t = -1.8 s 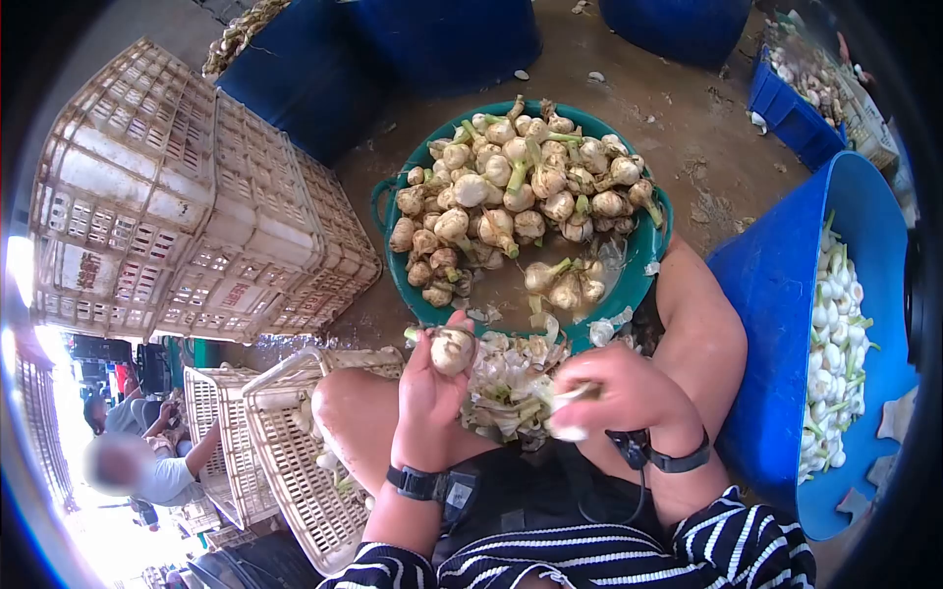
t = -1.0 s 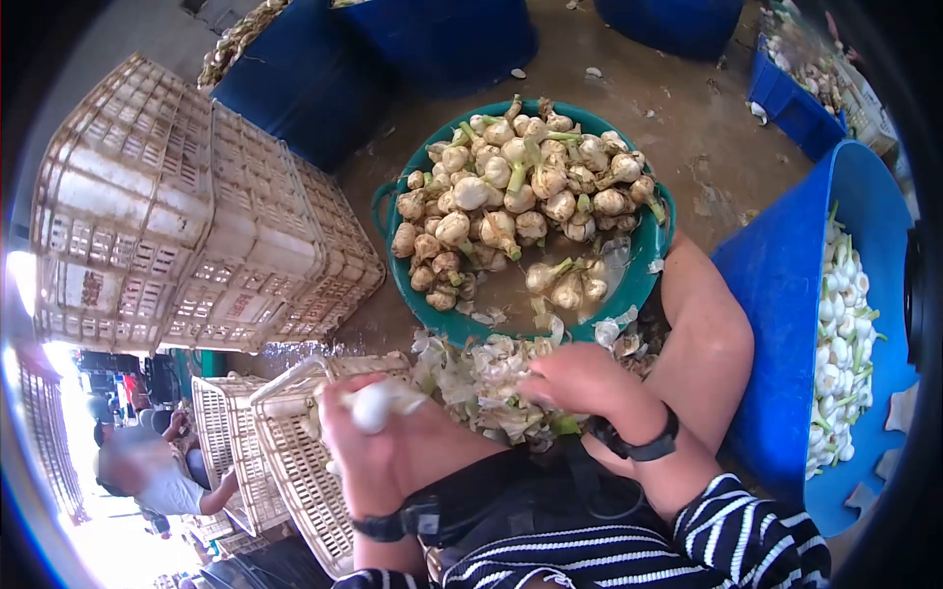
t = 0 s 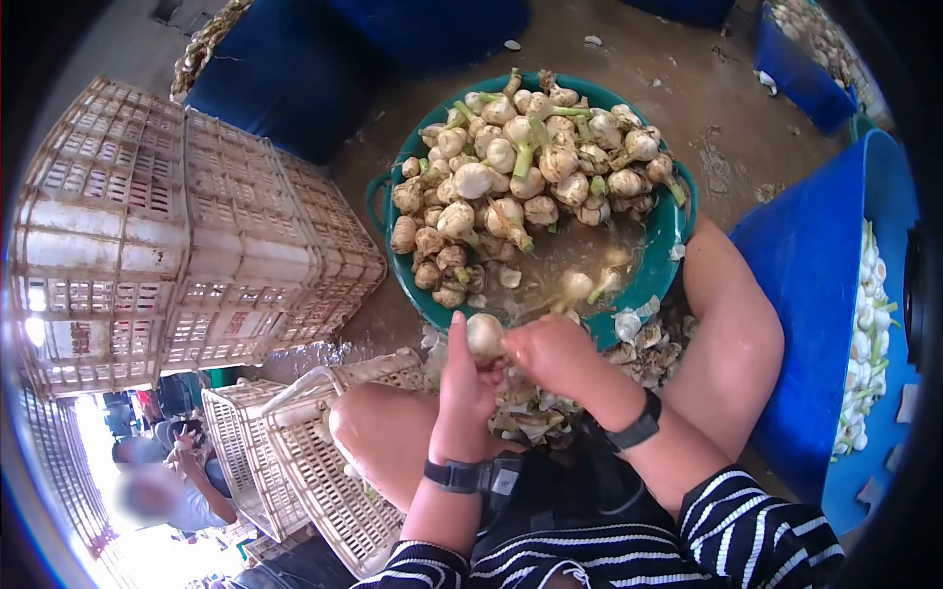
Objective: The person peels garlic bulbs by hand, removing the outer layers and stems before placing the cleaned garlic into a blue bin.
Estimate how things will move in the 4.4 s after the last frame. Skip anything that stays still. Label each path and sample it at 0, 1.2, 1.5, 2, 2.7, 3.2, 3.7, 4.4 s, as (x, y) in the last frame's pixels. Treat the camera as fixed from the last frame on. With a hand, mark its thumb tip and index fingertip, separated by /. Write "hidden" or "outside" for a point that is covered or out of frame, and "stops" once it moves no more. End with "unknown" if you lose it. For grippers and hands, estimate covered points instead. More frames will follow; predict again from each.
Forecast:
garlic bulb with green stem: (483, 337) (507, 400) (520, 393) (540, 354) (448, 379) (448, 416) (419, 422) (398, 360)
left hand: (460, 316)/(491, 322) (514, 413)/(506, 343) (519, 408)/(532, 352) (519, 420)/(496, 367) (403, 408)/(404, 389) (398, 435)/(412, 423) (396, 464)/(391, 451) (347, 361)/(371, 340)
right hand: (514, 337)/(527, 344) (530, 394)/(543, 402) (527, 396)/(539, 400) (532, 364)/(522, 369) (544, 440)/(538, 399) (489, 486)/(490, 477) (429, 472)/(435, 449) (509, 309)/(501, 315)

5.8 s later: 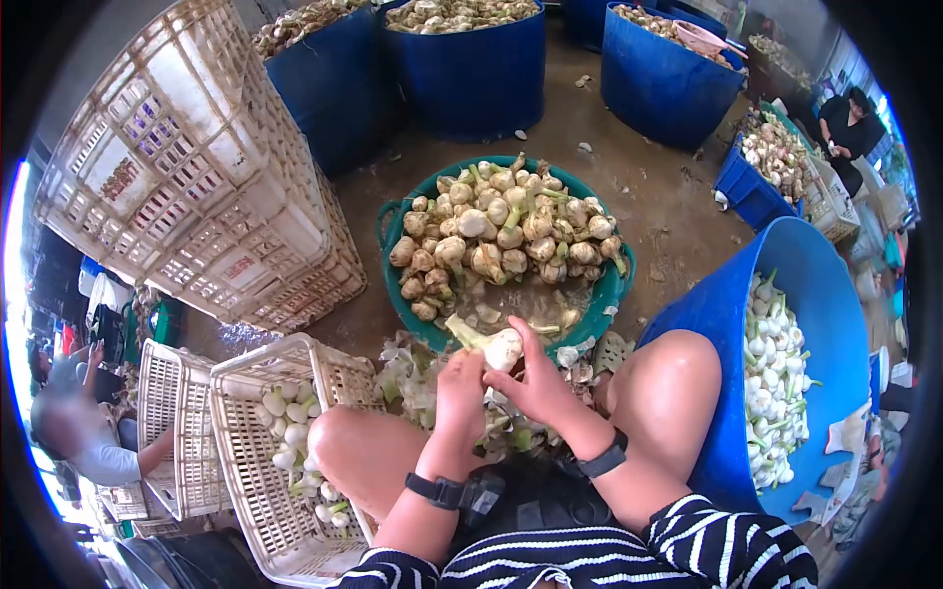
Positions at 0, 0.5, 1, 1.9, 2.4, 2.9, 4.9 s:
garlic bulb with green stem: (500, 349) (502, 353) (548, 348) (450, 352) (482, 359) (449, 368) (312, 407)
left hand: (475, 354)/(484, 347) (474, 345)/(482, 356) (462, 352)/(463, 348) (427, 343)/(436, 338) (464, 351)/(457, 346) (419, 345)/(434, 347) (292, 402)/(295, 393)
right hand: (490, 370)/(513, 321) (526, 324)/(492, 348) (551, 327)/(526, 331) (518, 409)/(518, 406) (498, 346)/(493, 328) (507, 392)/(511, 391) (502, 319)/(507, 306)

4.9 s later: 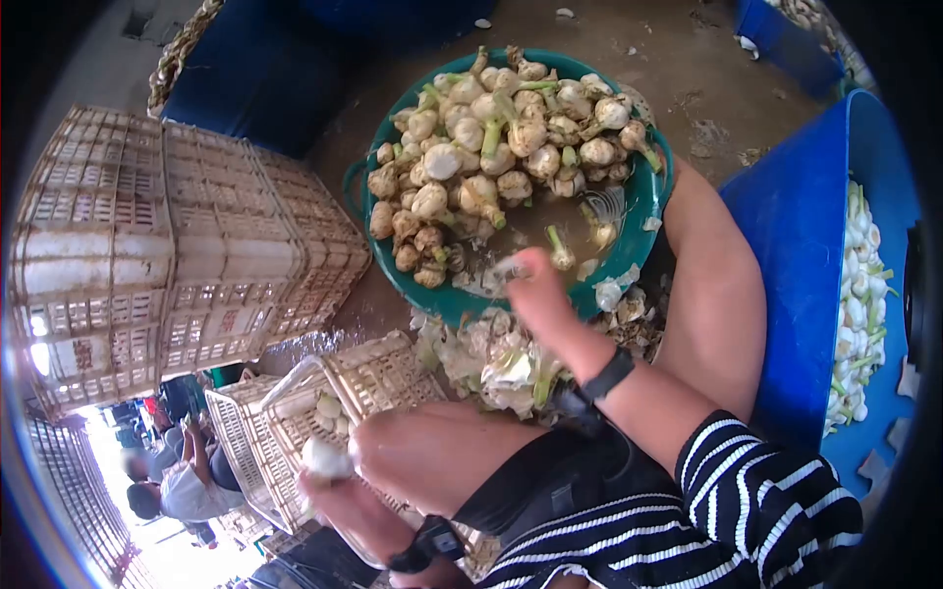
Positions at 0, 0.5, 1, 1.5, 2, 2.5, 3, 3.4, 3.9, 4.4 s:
small garlic bulb with green stem: (510, 271) (507, 318) (528, 354) (530, 331) (504, 369) (440, 361) (435, 365) (304, 442) hidden hidden
left hand: (304, 464)/(307, 449) (492, 321)/(495, 307) (504, 356)/(513, 351) (491, 352)/(497, 356) (498, 371)/(496, 362) (415, 363)/(432, 359) (408, 371)/(422, 373) (293, 482)/(309, 451) (483, 316)/(472, 307) (453, 318)/(452, 314)
right hand: (506, 286)/(511, 262) (510, 338)/(506, 299) (529, 370)/(516, 313) (536, 320)/(520, 314) (511, 380)/(503, 347) (567, 381)/(557, 366) (468, 371)/(471, 366) (585, 223)/(589, 200) (519, 269)/(524, 242) (500, 294)/(492, 277)

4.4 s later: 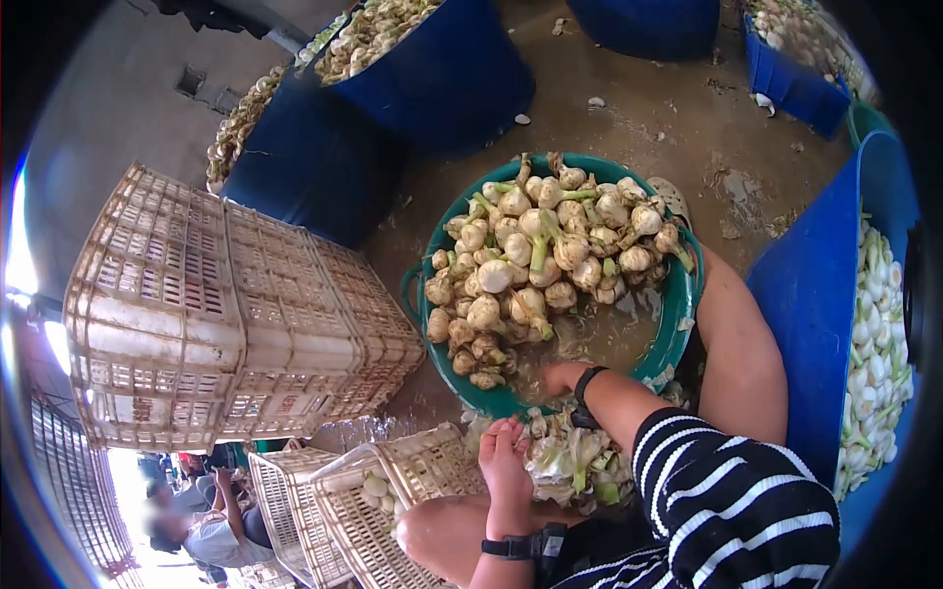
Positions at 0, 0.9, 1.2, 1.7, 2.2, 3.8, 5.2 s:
garlic bulb with green stem: hidden (562, 442) (565, 446) (565, 453) (554, 465) (393, 522) hidden
garlic bulb with green stem: hidden (587, 435) (587, 435) (587, 435) (587, 435) hidden (553, 468)
left hand: (504, 422)/(503, 418) (548, 448)/(553, 439) (541, 448)/(553, 451) (520, 454)/(532, 450) (535, 453)/(541, 445) (380, 519)/(369, 514) (534, 450)/(544, 452)
right hand: (547, 394)/(540, 377) (558, 463)/(561, 401) (571, 420)/(533, 435) (557, 441)/(544, 430) (548, 487)/(544, 430) (572, 367)/(599, 331) (562, 464)/(550, 434)

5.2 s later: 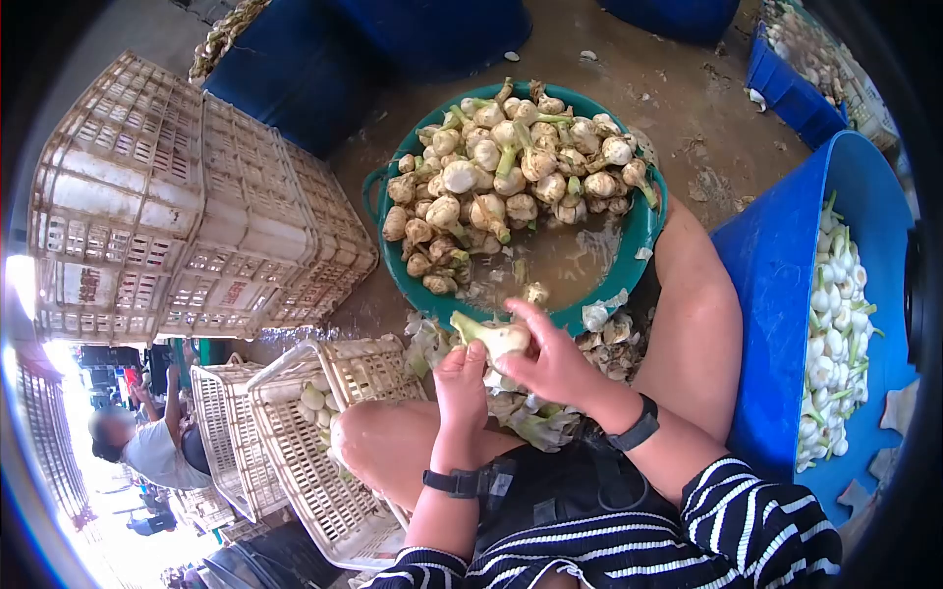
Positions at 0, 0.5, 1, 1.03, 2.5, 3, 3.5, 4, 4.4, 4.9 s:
garlic bulb with green stem: (505, 340) (513, 341) (474, 359) (476, 362) hidden hidden hidden hidden hidden hidden
garlic bulb with green stem: (535, 294) (535, 294) (535, 294) (535, 294) (437, 334) (478, 372) (474, 361) (493, 352) (460, 402) (434, 381)
left hand: (482, 342)/(492, 347) (459, 342)/(473, 331) (456, 354)/(458, 340) (455, 357)/(459, 344) (479, 322)/(481, 326) (486, 359)/(493, 357) (474, 346)/(484, 367) (461, 348)/(464, 340) (470, 375)/(469, 361) (432, 360)/(435, 346)
right hand: (512, 352)/(501, 321) (528, 317)/(500, 336) (495, 354)/(495, 332) (498, 341)/(490, 334) (491, 343)/(478, 302) (507, 381)/(502, 335) (508, 339)/(511, 320) (523, 324)/(502, 331) (489, 353)/(478, 340) (528, 389)/(527, 375)

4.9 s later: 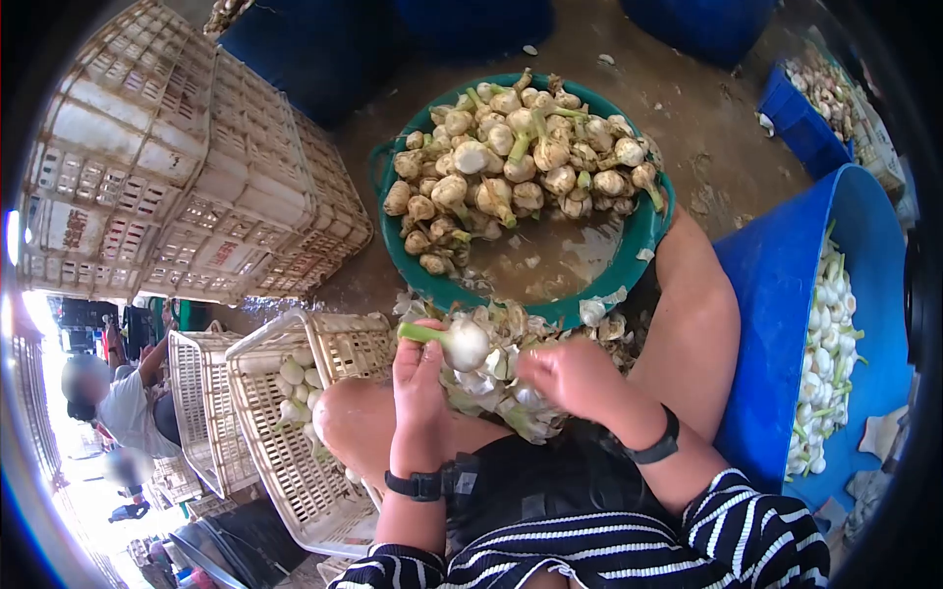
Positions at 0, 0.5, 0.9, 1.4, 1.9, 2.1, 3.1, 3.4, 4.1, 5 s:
garlic bulb with green stem: (464, 346) (432, 343) (273, 392) hidden hidden hidden hidden hidden hidden hidden
large garlic bulb with green stem: (494, 197) (494, 197) (495, 195) (519, 330) (516, 348) (509, 347) (538, 340) (498, 353) (456, 350) (280, 401)
left hand: (432, 336)/(437, 323) (391, 342)/(406, 334) (296, 400)/(308, 380) (494, 321)/(504, 307) (493, 346)/(496, 323) (488, 341)/(491, 320) (455, 342)/(451, 326) (473, 355)/(468, 330) (396, 348)/(423, 346) (293, 396)/(302, 385)
right hand: (529, 374)/(528, 360) (523, 390)/(522, 378) (492, 212)/(505, 211) (509, 353)/(526, 291) (512, 376)/(528, 298) (507, 369)/(522, 297) (560, 302)/(514, 320) (506, 342)/(502, 316) (479, 335)/(496, 355) (442, 355)/(428, 338)

